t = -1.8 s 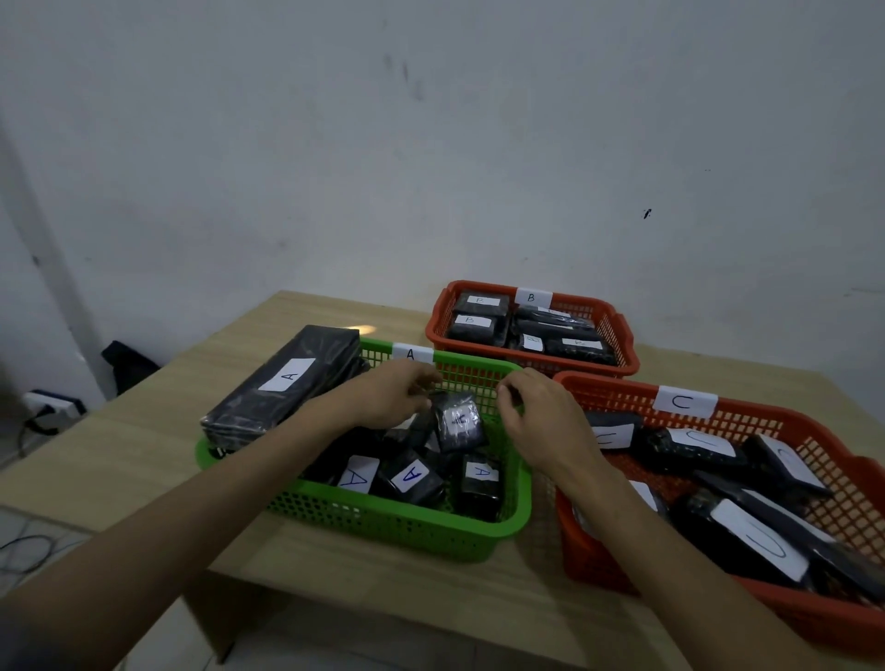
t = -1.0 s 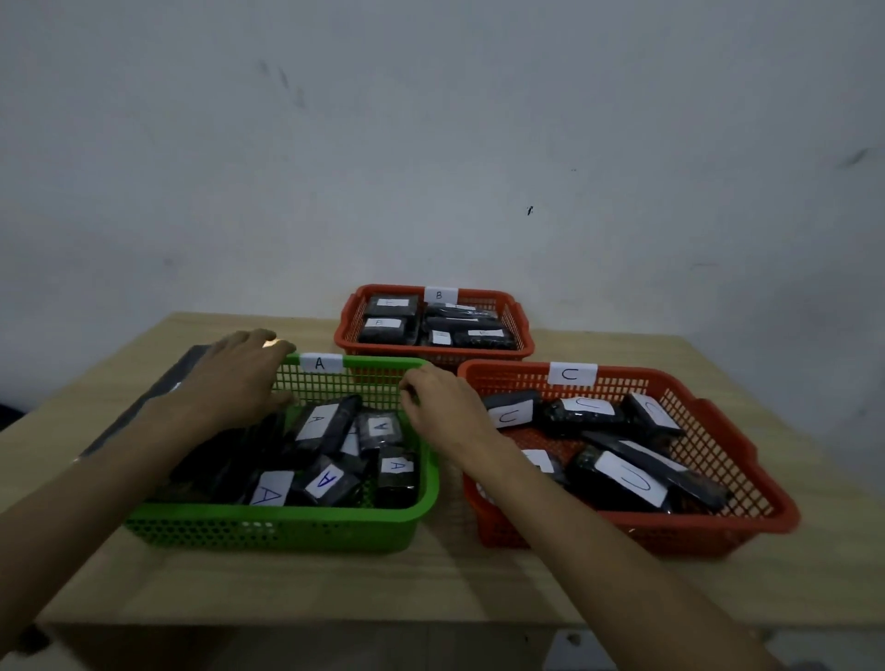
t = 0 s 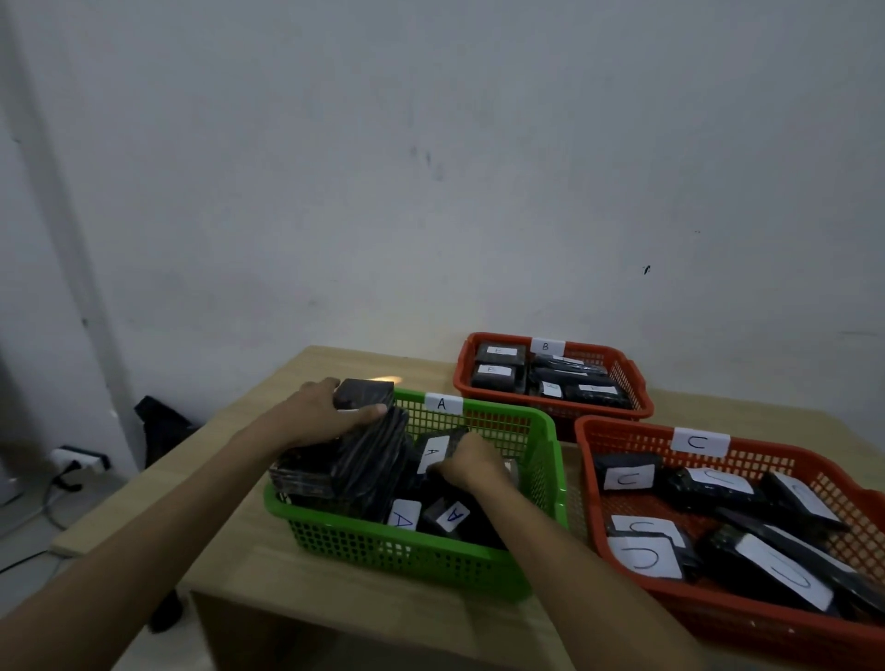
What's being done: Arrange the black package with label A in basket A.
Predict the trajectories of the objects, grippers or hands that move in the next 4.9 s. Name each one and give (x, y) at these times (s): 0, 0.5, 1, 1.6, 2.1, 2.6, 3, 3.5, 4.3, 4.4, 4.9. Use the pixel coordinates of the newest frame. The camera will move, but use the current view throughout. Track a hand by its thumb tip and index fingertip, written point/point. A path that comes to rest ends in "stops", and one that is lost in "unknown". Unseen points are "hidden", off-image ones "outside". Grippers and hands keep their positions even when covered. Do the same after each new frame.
stack of large flat black packages: (362, 463) (411, 464) stops
flat black package labeled A: (436, 454) (473, 410) (446, 381) (433, 384) (446, 394) (484, 455) (502, 477) (502, 490) stops
black wrapped package labeled A: (476, 478) (476, 478) (476, 478) (471, 483) (488, 493) (544, 397) (529, 391) (506, 425) (507, 468) (507, 468) (488, 467)
small shiny package labeled A: (519, 476) (519, 476) (519, 476) (519, 476) (517, 469) (606, 399) (582, 399) (541, 411) (539, 412) (537, 414) (508, 458)
left hand: (385, 408)/(350, 391) (433, 392)/(436, 359) (415, 364)/(410, 362) (405, 362)/(399, 358) (418, 371)/(411, 366) (460, 425)/(449, 434) (473, 462)/(473, 453) (469, 429)/(479, 361) (481, 489)/(494, 443) (480, 491)/(493, 447) (461, 471)/(469, 435)
right hand: (428, 467)/(447, 465) (493, 390)/(500, 394) (505, 414)/(495, 418) (488, 496)/(464, 442) (518, 490)/(495, 455) (574, 403)/(570, 389) (551, 397)/(553, 388) (518, 412)/(527, 410) (522, 408)/(529, 395) (523, 407)/(525, 393) (517, 447)/(509, 440)

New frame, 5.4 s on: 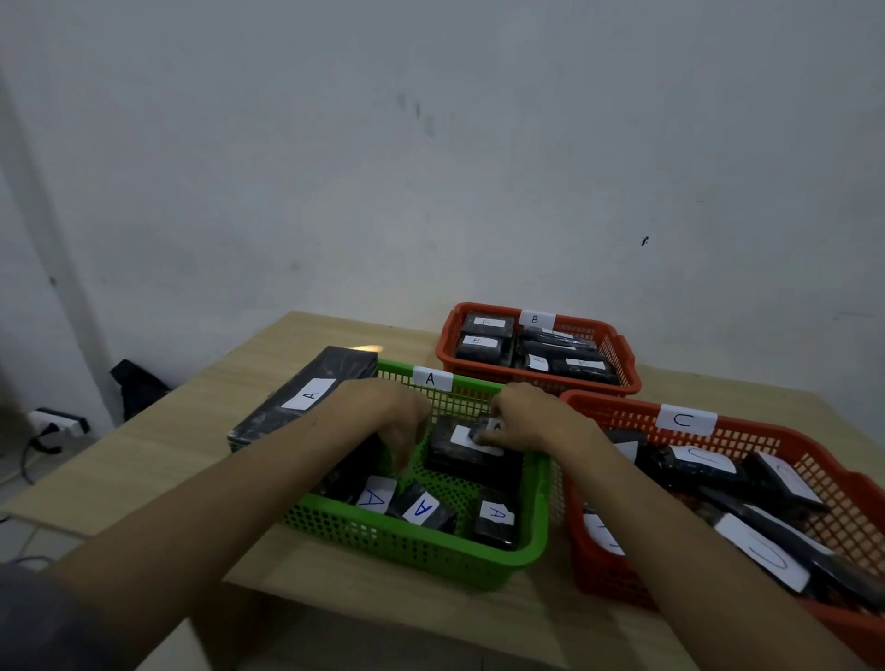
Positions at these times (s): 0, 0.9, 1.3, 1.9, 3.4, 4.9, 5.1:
small black box with blue A: (422, 509) (458, 474) (459, 474) (453, 473) (435, 472) (441, 456) (438, 461)
small black box labeled A: (495, 522) (495, 502) (496, 503) (496, 516) (491, 512) (489, 499) (488, 500)
left hand: (405, 470)/(417, 433) (452, 498)/(455, 462) (448, 499)/(451, 458) (377, 498)/(393, 471) (412, 432)/(434, 399) (426, 467)/(441, 433) (420, 473)/(429, 444)
right hand: (475, 437)/(502, 428) (489, 506)/(494, 468) (487, 510)/(494, 468) (460, 498)/(476, 455) (457, 501)/(474, 458) (484, 513)/(503, 486) (483, 513)/(500, 480)

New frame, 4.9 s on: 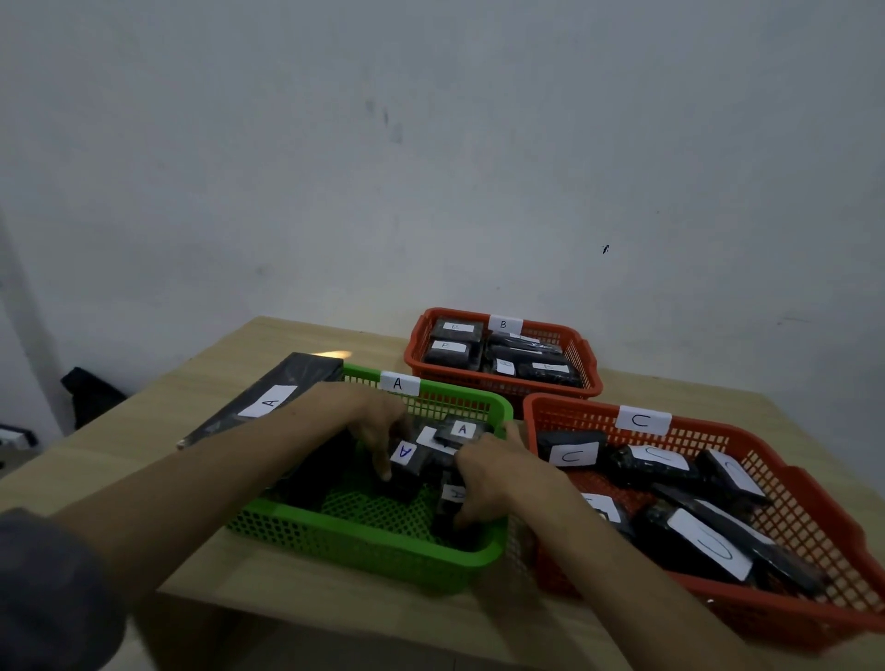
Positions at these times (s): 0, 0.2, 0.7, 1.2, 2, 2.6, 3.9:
long black box labeled A: (265, 401) (265, 401) (265, 401) (265, 401) (265, 401) (265, 401) (317, 377)
small black box with blue A: (407, 461) (403, 465) (424, 412) (427, 409) (424, 408) (428, 408) hidden
small black box labeled A: (452, 502) (451, 503) (456, 466) (475, 416) (472, 417) (472, 413) hidden
left hand: (391, 472)/(408, 437) (385, 478)/(395, 449) (411, 423)/(415, 391) (412, 416)/(425, 386) (421, 414)/(421, 390) (404, 409)/(415, 398) (334, 415)/(310, 354)
right hand: (448, 517)/(468, 488) (447, 516)/(465, 483) (445, 490)/(468, 462) (464, 433)/(482, 409) (459, 436)/(466, 399) (479, 426)/(465, 376) (408, 394)/(404, 361)

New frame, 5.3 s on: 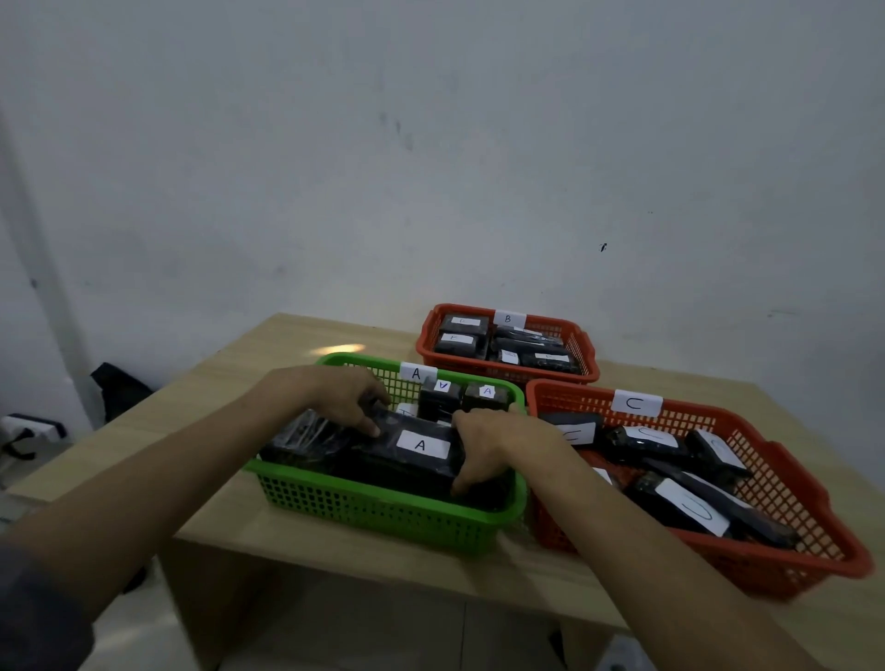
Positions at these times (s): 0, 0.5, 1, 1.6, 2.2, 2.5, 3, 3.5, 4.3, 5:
long black box labeled A: (420, 450) (414, 454) (407, 439) (406, 469) (412, 473) (412, 477) (409, 477) (411, 477) (422, 482) (422, 482)
stack of large flat black packages: (307, 436) (307, 436) (307, 436) (310, 414) (300, 401) (305, 400) (311, 409) (319, 413) (305, 404) (325, 401)
left hand: (377, 430)/(386, 402) (380, 426)/(385, 398) (371, 430)/(386, 393) (361, 459)/(381, 389) (379, 469)/(394, 400) (375, 481)/(394, 436) (378, 413)/(365, 366) (376, 396)/(365, 370) (419, 422)/(393, 380) (418, 499)/(421, 471)
right hand: (446, 489)/(456, 438) (398, 469)/(398, 415) (388, 453)/(395, 410) (389, 482)/(391, 451) (440, 487)/(426, 433) (463, 500)/(457, 469) (446, 500)/(444, 474) (450, 501)/(449, 471) (431, 437)/(447, 436) (475, 466)/(492, 466)

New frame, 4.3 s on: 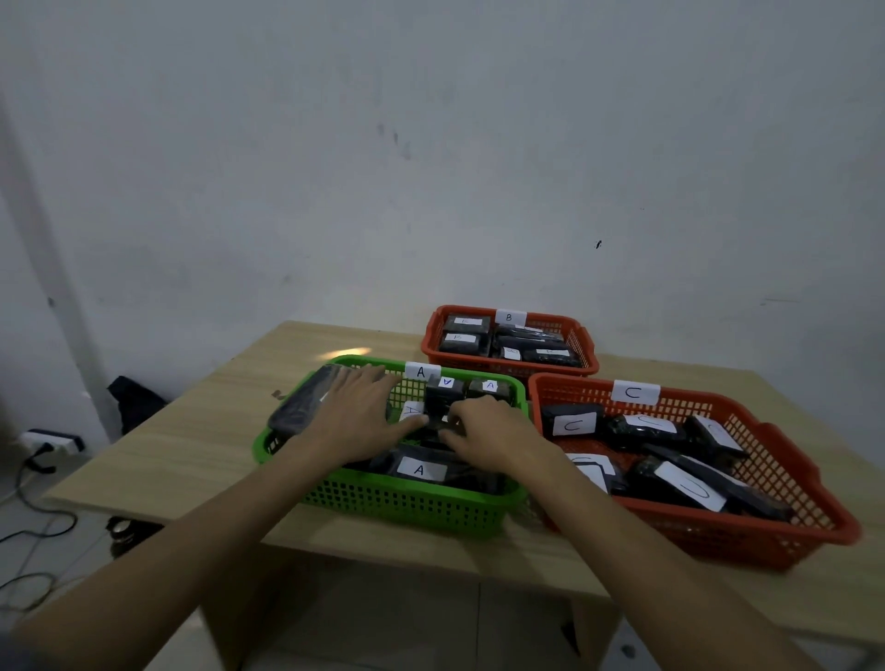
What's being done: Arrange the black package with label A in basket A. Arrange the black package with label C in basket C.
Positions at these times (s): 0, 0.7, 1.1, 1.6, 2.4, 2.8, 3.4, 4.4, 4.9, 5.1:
stack of large flat black packages: (318, 404) (342, 401) stops
long flat black package labeled C: (718, 480) (718, 480) (718, 480) (718, 480) (718, 480) (718, 480) (718, 480) (724, 429) (724, 432) (694, 481)
thick black package labeled C: (680, 487) (680, 487) (680, 487) (680, 487) (680, 487) (680, 487) (680, 487) (686, 491) (658, 446) (614, 417)
left hand: (427, 415)/(401, 378) (429, 487)/(431, 462) (537, 498)/(517, 441) (590, 418)/(590, 403) (578, 418)/(582, 410) (585, 436)/(587, 410) (616, 446)/(601, 434) (664, 500)/(678, 450) (640, 465)/(643, 436) (600, 433)/(600, 407)
right hand: (439, 429)/(454, 428) (481, 454)/(497, 453) (593, 445)/(587, 446) (657, 418)/(648, 409) (639, 432)/(633, 410) (642, 433)/(633, 410) (648, 416)/(649, 401) (710, 427)/(713, 417) (707, 434)/(713, 421) (698, 506)/(681, 462)

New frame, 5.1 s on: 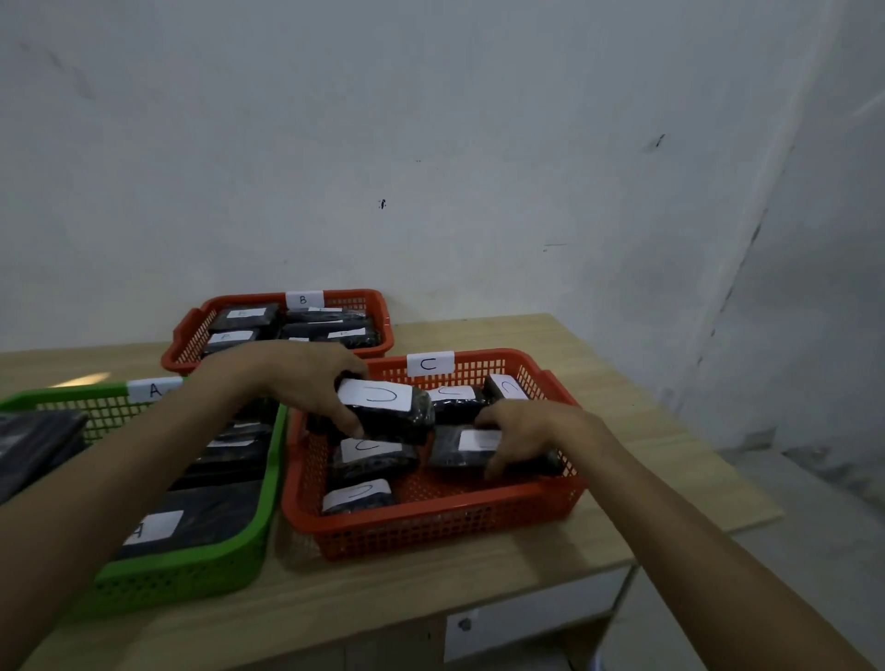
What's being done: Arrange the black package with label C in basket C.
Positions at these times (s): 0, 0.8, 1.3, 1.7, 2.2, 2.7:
long flat black package labeled C: (484, 447) (483, 473) stops
thick black package labeled C: (382, 405) (456, 417) (465, 425) (445, 428) stops
small black package labeled C: (358, 497) (358, 497) (358, 497) (362, 496) (379, 490) (382, 490)
left hand: (365, 431)/(371, 396) (450, 442)/(441, 410) (459, 439)/(448, 411) (352, 509)/(367, 479) (398, 479)/(404, 440) (356, 451)/(395, 429)
right hand: (486, 475)/(474, 428) (532, 395)/(511, 380) (489, 433)/(488, 414) (453, 449)/(466, 431) (439, 450)/(455, 425) (448, 438)/(446, 401)

